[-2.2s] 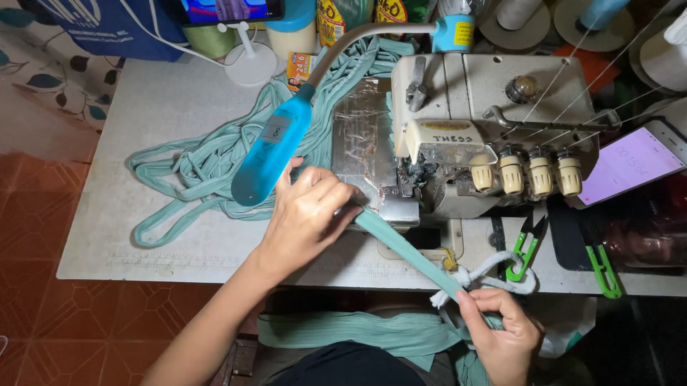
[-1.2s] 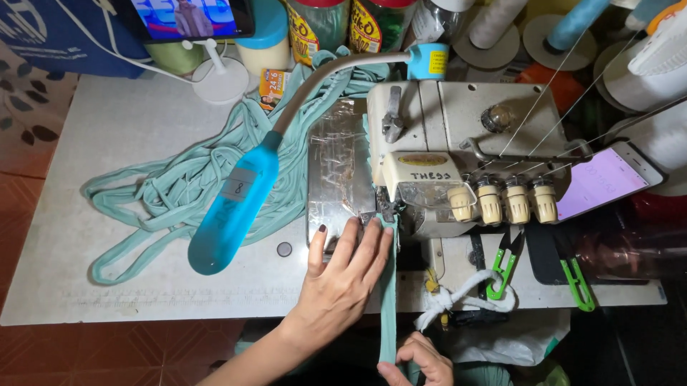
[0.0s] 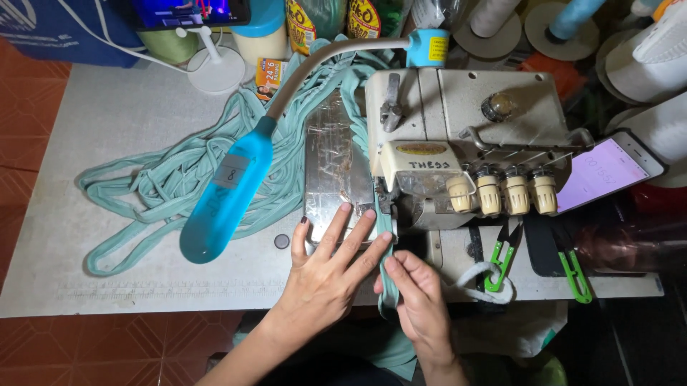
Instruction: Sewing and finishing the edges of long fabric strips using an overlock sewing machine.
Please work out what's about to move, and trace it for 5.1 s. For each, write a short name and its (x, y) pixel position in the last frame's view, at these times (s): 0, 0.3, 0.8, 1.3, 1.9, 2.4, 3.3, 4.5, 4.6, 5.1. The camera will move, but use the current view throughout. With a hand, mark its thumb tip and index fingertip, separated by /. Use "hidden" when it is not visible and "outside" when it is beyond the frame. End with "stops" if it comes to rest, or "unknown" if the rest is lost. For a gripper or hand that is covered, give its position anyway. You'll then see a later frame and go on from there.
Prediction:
mint green fabric strip: (384, 231) (385, 226) (395, 244) (393, 281) (393, 285) (393, 282) (390, 276) (391, 260) (391, 259) (391, 227)
left hand: (373, 268)/(388, 233) (387, 277)/(393, 231) (369, 369)/(380, 355) outside/(379, 373) (374, 385)/outside outside/(372, 372) outside/(360, 337) (363, 254)/(393, 240) (366, 256)/(393, 241) (369, 252)/(392, 231)
right hand: (388, 261)/(383, 265) (397, 264)/(389, 261) (394, 349)/(399, 350) outside (393, 372)/(402, 377) outside/(391, 377) outside (384, 320)/(393, 339) (383, 307)/(389, 327) (389, 251)/(389, 254)

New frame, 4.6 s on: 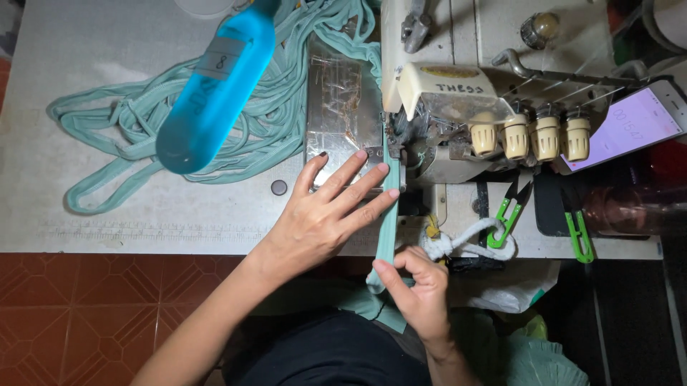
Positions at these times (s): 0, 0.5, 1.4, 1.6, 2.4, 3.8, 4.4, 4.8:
mint green fabric strip: (390, 212) (393, 178) (385, 219) (383, 223) (386, 210) (386, 176) (384, 158) (383, 167)
left hand: (363, 207)/(395, 191) (368, 203)/(394, 181) (357, 346)/(367, 318) (363, 360)/(374, 344) (363, 384)/(370, 312) (366, 219)/(382, 192) (357, 218)/(389, 198) (364, 244)/(379, 231)
right hand: (378, 262)/(383, 281) (388, 204)/(388, 208) (366, 355)/(373, 359) (355, 380)/outside (371, 372)/(363, 366) (375, 241)/(365, 242) (393, 218)/(388, 216) (392, 239)/(384, 216)

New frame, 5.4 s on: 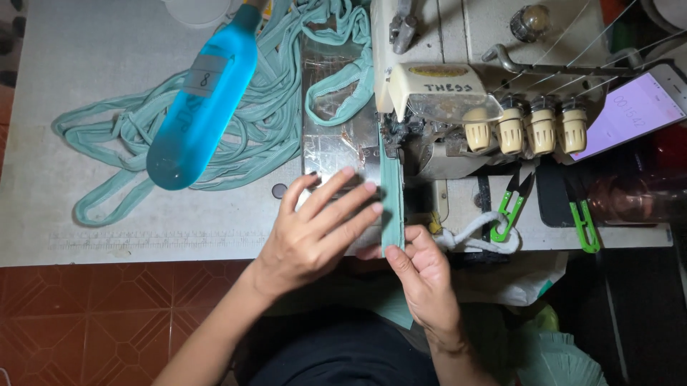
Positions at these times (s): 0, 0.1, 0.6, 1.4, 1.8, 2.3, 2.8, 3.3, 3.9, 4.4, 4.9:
mint green fabric strip: (390, 166) (389, 166) (354, 104) (356, 112) (362, 97) (316, 115) (261, 137) stops
mint green fabric strip: (370, 297) (370, 297) (370, 297) (370, 297) (370, 297) (370, 297) (323, 303) (318, 306) (302, 340) (313, 278) (409, 268)
left hand: (365, 231)/(380, 207) (366, 214)/(381, 191) (361, 203)/(377, 192) (399, 205)/(399, 160) (316, 119)/(324, 91) unknown
right hand: (387, 247)/(384, 240) (388, 247)/(381, 249) (385, 205)/(378, 226) (416, 188)/(412, 223) (401, 268)/(400, 304) (393, 278)/(392, 302) (389, 290)/(388, 289) (366, 304)/(364, 305) (336, 342)/(342, 338) (421, 308)/(410, 305) (390, 273)/(383, 223)

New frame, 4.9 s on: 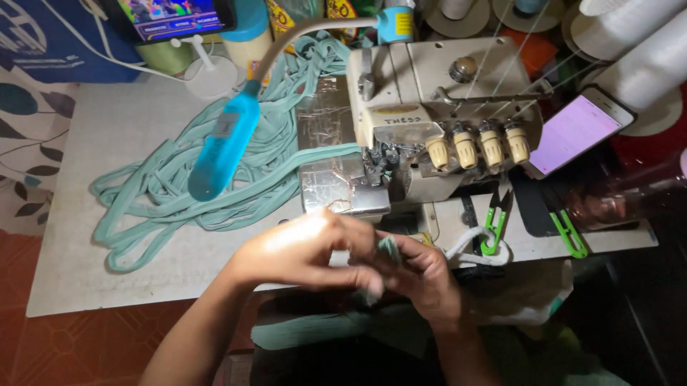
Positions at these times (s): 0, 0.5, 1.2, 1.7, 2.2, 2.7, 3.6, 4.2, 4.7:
mint green fabric strip: (384, 257) (368, 247) (376, 234) (371, 235) (373, 240) (371, 243) (361, 271) (381, 248) (374, 225)
left hand: (376, 292)/(383, 277) (382, 228)/(381, 238) (334, 183)/(332, 179) (304, 212)/(315, 207) (308, 204)/(317, 192) (313, 189)/(307, 195) (357, 227)/(361, 198) (365, 224)/(366, 185) (356, 231)/(365, 191)
right hand: (378, 276)/(369, 235) (374, 249)/(379, 209) (422, 282)/(418, 254) (426, 274)/(429, 278) (438, 277)/(443, 280) (430, 286)/(434, 293) (371, 323)/(380, 325) (388, 317)/(387, 327) (383, 272)/(371, 275)

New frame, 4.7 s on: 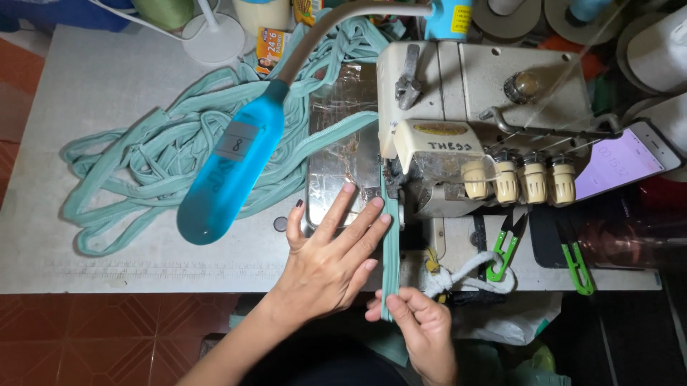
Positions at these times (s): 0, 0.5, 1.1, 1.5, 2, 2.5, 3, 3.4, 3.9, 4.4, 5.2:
mint green fabric strip: (391, 252) (391, 226) (409, 271) (391, 293) (379, 290) (383, 297) (388, 307) (387, 287) (391, 258) (391, 225) (382, 270)
left hand: (372, 260)/(388, 215) (377, 261)/(392, 218) (348, 381)/(361, 370) outside/(371, 381) outside/(369, 379) outside/(362, 353) (356, 241)/(387, 230) (358, 245)/(391, 230) (361, 252)/(391, 228) (371, 252)/(390, 226) (348, 377)/(356, 360)
right hand: (390, 297)/(375, 297) (395, 244)/(387, 246) (402, 353)/(400, 351) outside outside outside outside (374, 377)/outside (381, 301)/(379, 316) (386, 247)/(384, 249) (374, 368)/(369, 354)

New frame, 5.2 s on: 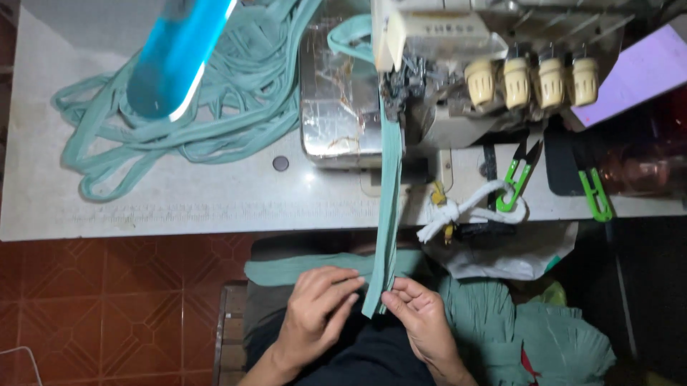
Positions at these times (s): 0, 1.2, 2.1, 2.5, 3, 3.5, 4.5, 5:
mint green fabric strip: (389, 204) (389, 213) (397, 216) (391, 200) (392, 183) (393, 145) (347, 10) (351, 13)
left hand: (354, 296)/(362, 282) (370, 334)/(371, 331) (349, 202)/(377, 184) (361, 175)/(397, 154) (356, 173)/(393, 150) (369, 176)/(394, 152) (391, 169)/(407, 119) (330, 21)/outside
right hand: (383, 296)/(378, 284) (379, 326)/(375, 316) (392, 353)/(393, 347) (382, 313)/(383, 313) (379, 251)/(380, 255) (384, 192)/(388, 203) (416, 150)/(413, 197) (396, 243)/(402, 282)

